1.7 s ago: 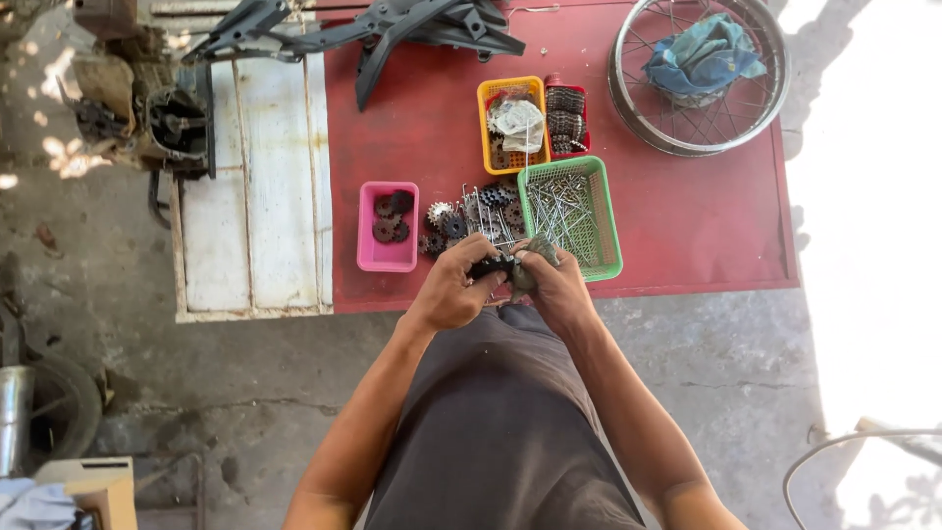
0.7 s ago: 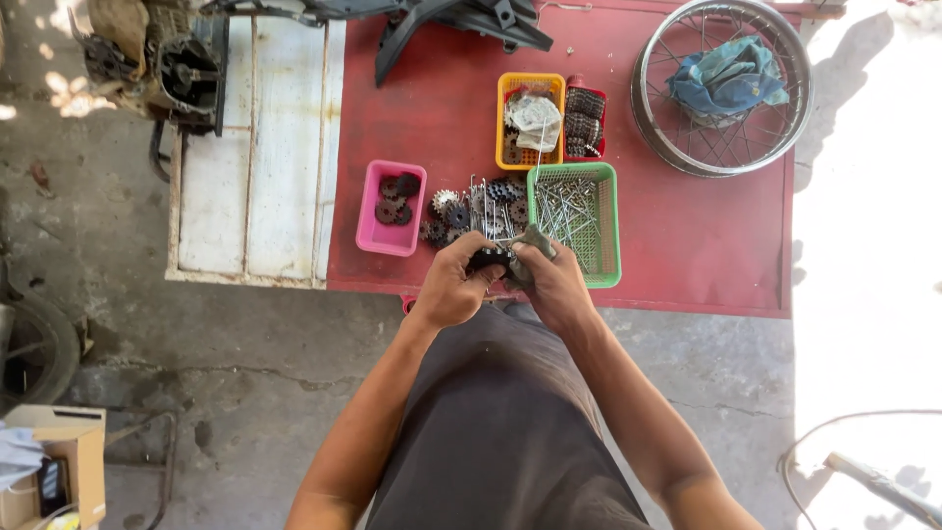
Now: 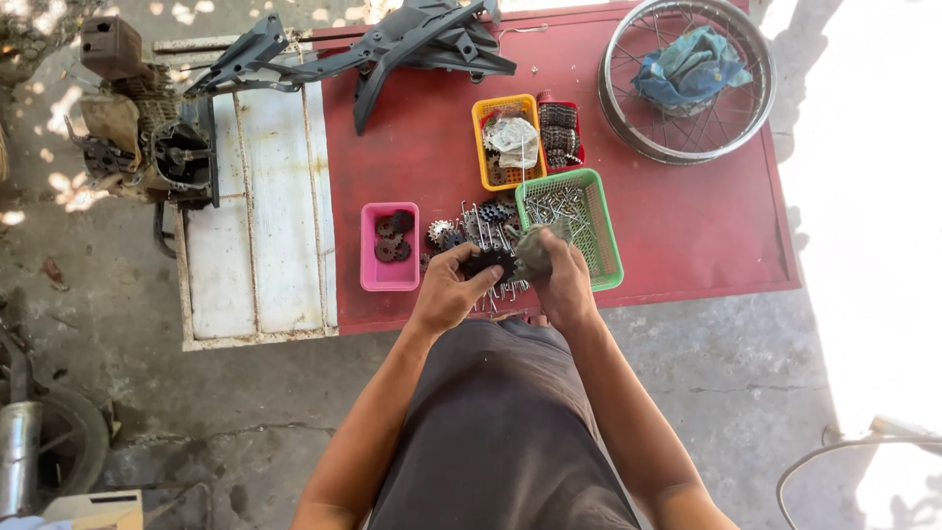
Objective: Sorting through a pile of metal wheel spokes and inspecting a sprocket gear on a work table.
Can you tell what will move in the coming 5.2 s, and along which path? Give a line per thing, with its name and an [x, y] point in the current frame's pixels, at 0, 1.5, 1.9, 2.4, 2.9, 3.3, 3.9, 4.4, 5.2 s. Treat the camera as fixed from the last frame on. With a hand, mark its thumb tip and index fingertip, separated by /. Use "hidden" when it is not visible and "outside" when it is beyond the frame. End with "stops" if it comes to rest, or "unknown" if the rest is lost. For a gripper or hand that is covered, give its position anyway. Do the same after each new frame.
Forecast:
black sprocket gear: [487, 266] [501, 262] [494, 258] [485, 260] [472, 249] [473, 253] [482, 260] [492, 256] [492, 262]
left hand: [503, 272]/[492, 272] [513, 265]/[510, 236] [508, 262]/[501, 232] [495, 259]/[487, 232] [483, 252]/[478, 222] [480, 252]/[477, 224] [493, 258]/[487, 230] [501, 256]/[502, 229] [501, 259]/[500, 228]
right hand: [543, 224]/[531, 242] [542, 240]/[536, 231] [527, 248]/[520, 243] [517, 254]/[509, 246] [510, 244]/[504, 240] [508, 246]/[496, 241] [506, 246]/[499, 240] [524, 239]/[515, 240] [514, 242]/[506, 238]

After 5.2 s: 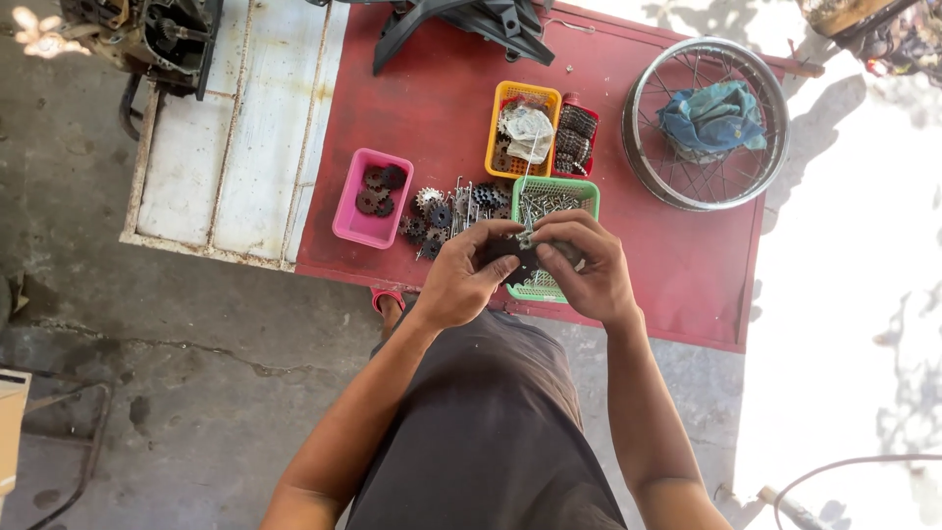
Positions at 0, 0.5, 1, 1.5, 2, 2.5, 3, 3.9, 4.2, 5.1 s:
black sprocket gear: [508, 259] [504, 260] [508, 246] [515, 240] [530, 256] [524, 255] [494, 234] [541, 249] [554, 262] [521, 253]
small grey-green rag: [553, 252] [556, 254] [556, 251] [571, 254] [599, 258] [585, 252] [542, 253] [592, 257] [615, 272] [572, 279]
left hand: [518, 258]/[527, 228] [511, 255]/[515, 230] [516, 246]/[528, 221] [520, 238]/[517, 207] [533, 251]/[528, 226] [529, 251]/[523, 225] [500, 231]/[500, 200] [543, 246]/[543, 218] [558, 259]/[556, 233] [528, 252]/[535, 224]
right hand: [539, 247]/[533, 241] [539, 249]/[534, 245] [544, 247]/[541, 235] [552, 253]/[555, 241] [584, 253]/[578, 248] [572, 265]/[571, 228] [524, 258]/[532, 237] [581, 256]/[589, 240] [586, 267]/[593, 259] [570, 263]/[564, 263]

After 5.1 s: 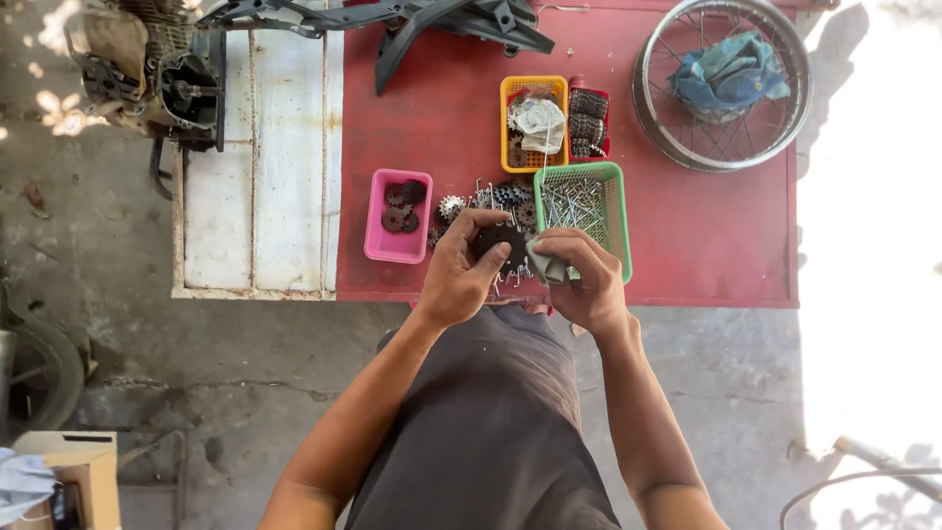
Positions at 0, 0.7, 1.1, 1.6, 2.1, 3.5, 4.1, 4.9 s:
black sprocket gear: [499, 247] [509, 251] [516, 258] [505, 247] [494, 247] [513, 245] [517, 252] [510, 244]
small grey-green rag: [549, 265] [566, 267] [567, 247] [563, 248] [551, 255] [565, 252] [571, 241] [575, 229]
left hand: [506, 245]/[508, 217] [511, 243]/[521, 231] [515, 251]/[511, 224] [507, 243]/[505, 216] [496, 242]/[493, 217] [521, 238]/[522, 213] [517, 245]/[521, 227] [522, 245]/[516, 214]
right hand: [545, 249]/[538, 250] [595, 248]/[561, 254] [550, 258]/[551, 228] [540, 253]/[554, 233] [541, 252]/[548, 243] [548, 253]/[556, 242] [551, 240]/[555, 230] [556, 233]/[560, 223]

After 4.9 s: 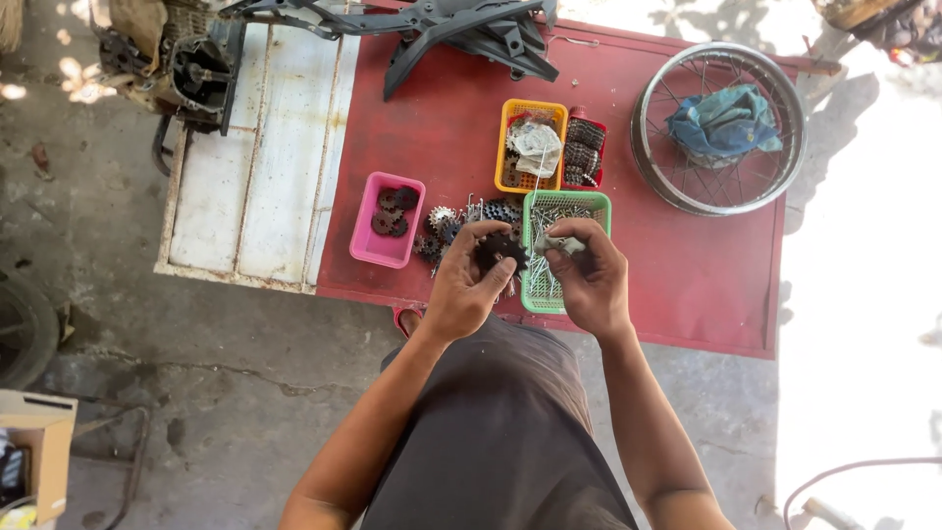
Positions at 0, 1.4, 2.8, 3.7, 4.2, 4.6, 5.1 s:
black sprocket gear: [500, 255] [500, 261] [528, 265] [529, 266] [521, 264] [515, 268] [511, 272]
small grey-green rag: [564, 247] [567, 245] [590, 258] [575, 253] [569, 256] [565, 250] [575, 247]
left hand: [512, 257]/[509, 226] [510, 263]/[501, 235] [531, 269]/[525, 235] [529, 265]/[529, 234] [522, 259]/[531, 234] [519, 263]/[528, 238] [513, 263]/[516, 241]
right hand: [545, 249]/[550, 239] [549, 249]/[555, 230] [572, 257]/[579, 244] [561, 260]/[565, 247] [553, 254]/[558, 243] [548, 258]/[549, 246] [563, 246]/[566, 235]

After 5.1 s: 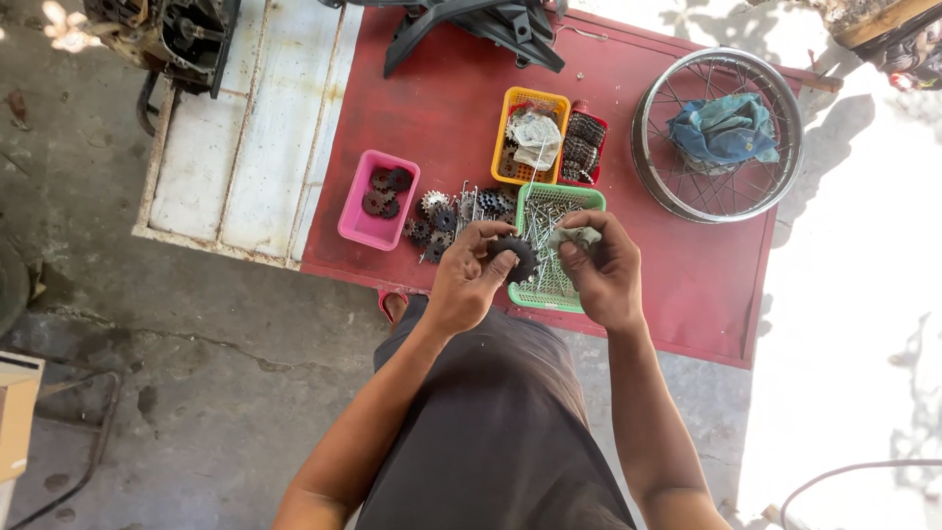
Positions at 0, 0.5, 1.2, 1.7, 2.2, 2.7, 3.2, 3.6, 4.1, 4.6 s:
black sprocket gear: [509, 261] [514, 256] [534, 266] [512, 266] [509, 260] [522, 262] [524, 271] [514, 267] [519, 262] [531, 268]
left hand: [512, 251]/[517, 229] [515, 253]/[527, 231] [537, 263]/[539, 237] [515, 263]/[519, 238] [517, 259]/[527, 235] [526, 261]/[538, 240] [526, 266]/[538, 244] [520, 266]/[517, 241] [527, 261]/[532, 241] [534, 266]/[546, 242]
right hand: [563, 237]/[567, 227] [549, 247]/[554, 238] [562, 254]/[566, 239] [550, 256]/[549, 242] [550, 258]/[552, 239] [558, 266]/[564, 251] [555, 260]/[554, 244] [555, 254]/[551, 236] [563, 260]/[565, 245] [566, 263]/[569, 245]

